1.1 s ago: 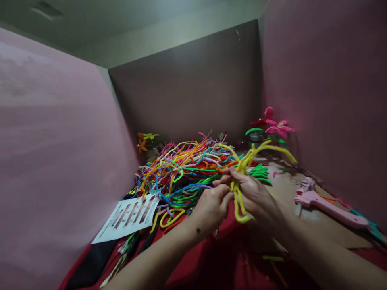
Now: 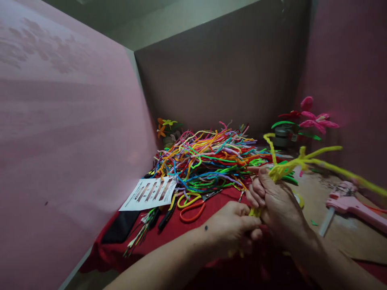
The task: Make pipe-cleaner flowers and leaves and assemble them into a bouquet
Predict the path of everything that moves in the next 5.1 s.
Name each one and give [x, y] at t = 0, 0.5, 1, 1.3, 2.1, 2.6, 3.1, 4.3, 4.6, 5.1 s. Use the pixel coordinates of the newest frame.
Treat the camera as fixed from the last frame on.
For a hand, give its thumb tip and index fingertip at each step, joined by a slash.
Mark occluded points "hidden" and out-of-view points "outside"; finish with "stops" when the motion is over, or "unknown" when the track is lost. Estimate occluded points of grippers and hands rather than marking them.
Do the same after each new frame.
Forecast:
bunch of yellow pipe cleaners: [275, 173] [255, 201] [243, 189] stops
single yellow pipe cleaner: hidden hidden hidden hidden [250, 179] [268, 203] [275, 212] [253, 206] [252, 216] [247, 205]
left hand: [265, 221]/[260, 232] [199, 219]/[206, 221] [207, 196]/[203, 195] [203, 183]/[205, 185] [249, 204]/[247, 223] [256, 226]/[257, 238] [270, 240]/[275, 256] [208, 190]/[208, 203] [192, 200]/[191, 220] [194, 186]/[189, 200]
right hand: [262, 167]/[253, 173] [289, 166]/[297, 171] [270, 175]/[266, 175] [240, 192]/[234, 193] [256, 179]/[253, 169] [289, 152]/[279, 161] [293, 154]/[292, 155] [292, 179]/[301, 181] [300, 171]/[306, 179] [296, 167]/[295, 167]

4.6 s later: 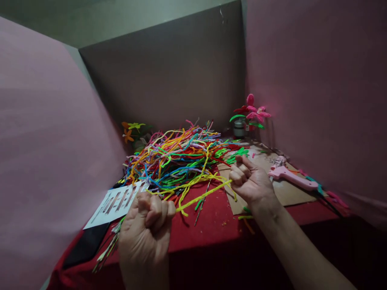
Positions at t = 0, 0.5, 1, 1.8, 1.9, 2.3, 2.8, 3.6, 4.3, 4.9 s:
single yellow pipe cleaner: [204, 196] [202, 189] [206, 193] [199, 161] [199, 161] [197, 159] [193, 165] [192, 169] [196, 158] [193, 161]
left hand: [150, 194]/[149, 211] [156, 183]/[150, 196] [183, 150]/[189, 149] [200, 158]/[202, 161] [199, 158]/[201, 161] [189, 151]/[183, 156] [182, 151]/[176, 155] [179, 150]/[176, 155] [190, 153]/[193, 153] [200, 159]/[201, 163]
right hand: [242, 154]/[243, 159] [239, 152]/[235, 152] [219, 143]/[209, 151] [199, 160]/[205, 169] [199, 161]/[203, 170] [200, 163]/[198, 169] [198, 175]/[199, 180] [192, 178]/[189, 179] [198, 169]/[204, 173] [201, 171]/[199, 171]

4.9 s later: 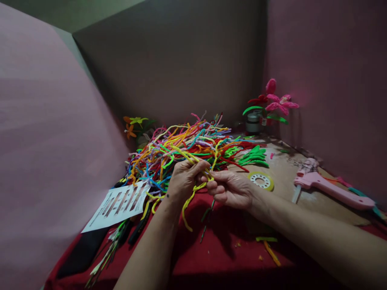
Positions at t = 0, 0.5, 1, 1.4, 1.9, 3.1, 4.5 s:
single yellow pipe cleaner: [200, 164] [205, 164] [204, 163] [203, 160] [203, 164] [201, 172] [215, 158]
left hand: [207, 162]/[208, 167] [208, 166]/[208, 168] [212, 166]/[206, 174] [210, 167]/[206, 170] [208, 166]/[202, 168] [199, 158]/[197, 162] [214, 168]/[212, 170]
right hand: [209, 176]/[206, 176] [208, 177]/[211, 181] [207, 176]/[210, 182] [207, 178]/[210, 183] [205, 178]/[212, 183] [204, 185]/[209, 190] [211, 170]/[214, 171]

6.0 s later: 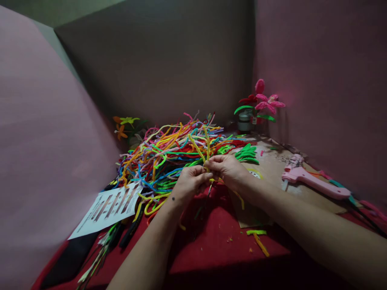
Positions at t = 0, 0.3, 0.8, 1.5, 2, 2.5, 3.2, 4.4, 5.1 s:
single yellow pipe cleaner: [206, 160] [210, 161] [201, 163] [201, 164] [199, 163] [198, 165] [194, 170] [198, 187] [192, 194]
left hand: [214, 174]/[210, 181] [213, 174]/[210, 178] [206, 167]/[203, 172] [205, 166]/[201, 171] [205, 164]/[200, 172] [201, 173]/[205, 172] [197, 174]/[200, 181] [196, 184]/[197, 186] [193, 186]/[184, 195]
right hand: [204, 164]/[209, 168] [206, 162]/[212, 165] [200, 175]/[203, 178] [201, 176]/[204, 176] [202, 175]/[204, 176] [203, 179]/[206, 181] [204, 180]/[206, 181] [203, 182]/[204, 184] [204, 188]/[201, 195]

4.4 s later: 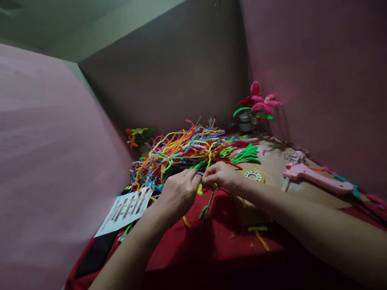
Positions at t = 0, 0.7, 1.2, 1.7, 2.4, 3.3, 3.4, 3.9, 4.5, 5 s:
single yellow pipe cleaner: [200, 187] [191, 192] [197, 176] [194, 172] [201, 173] [201, 180] [200, 184] [202, 181] [207, 189] [208, 193]
left hand: [198, 185]/[199, 186] [192, 185]/[185, 194] [195, 186]/[193, 192] [197, 177]/[194, 182] [197, 172]/[196, 176] [200, 176]/[199, 181] [201, 174]/[198, 181] [200, 173]/[198, 177] [202, 177]/[199, 184] [202, 182]/[202, 188]
right hand: [204, 183]/[205, 185] [201, 187]/[199, 193] [197, 187]/[200, 193] [199, 180]/[199, 185] [204, 170]/[201, 175] [200, 182]/[204, 185] [199, 180]/[204, 184] [197, 184]/[201, 189] [201, 187]/[206, 194] [203, 193]/[206, 198]

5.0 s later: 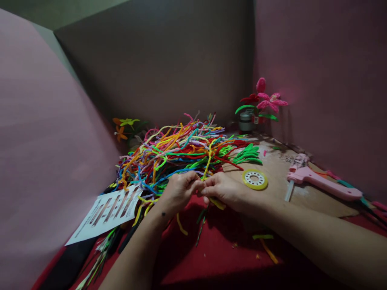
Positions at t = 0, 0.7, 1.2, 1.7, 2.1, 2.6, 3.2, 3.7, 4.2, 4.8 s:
single yellow pipe cleaner: [209, 196] [204, 192] [207, 192] [211, 171] [207, 173] [206, 177] [207, 177] [207, 176] [205, 174] [204, 178]
left hand: [202, 182]/[201, 189] [204, 178]/[198, 185] [204, 174]/[202, 177] [209, 187]/[218, 184] [203, 177]/[206, 177] [202, 183]/[205, 185] [206, 184]/[205, 190] [201, 183]/[205, 185] unknown
right hand: [202, 196]/[207, 201] [200, 189]/[205, 199] [202, 187]/[207, 189] [208, 169]/[212, 170] [206, 174]/[209, 171] [206, 177]/[206, 178] [206, 178]/[211, 179] [207, 178]/[211, 179] [205, 174]/[209, 175] [205, 179]/[208, 179]

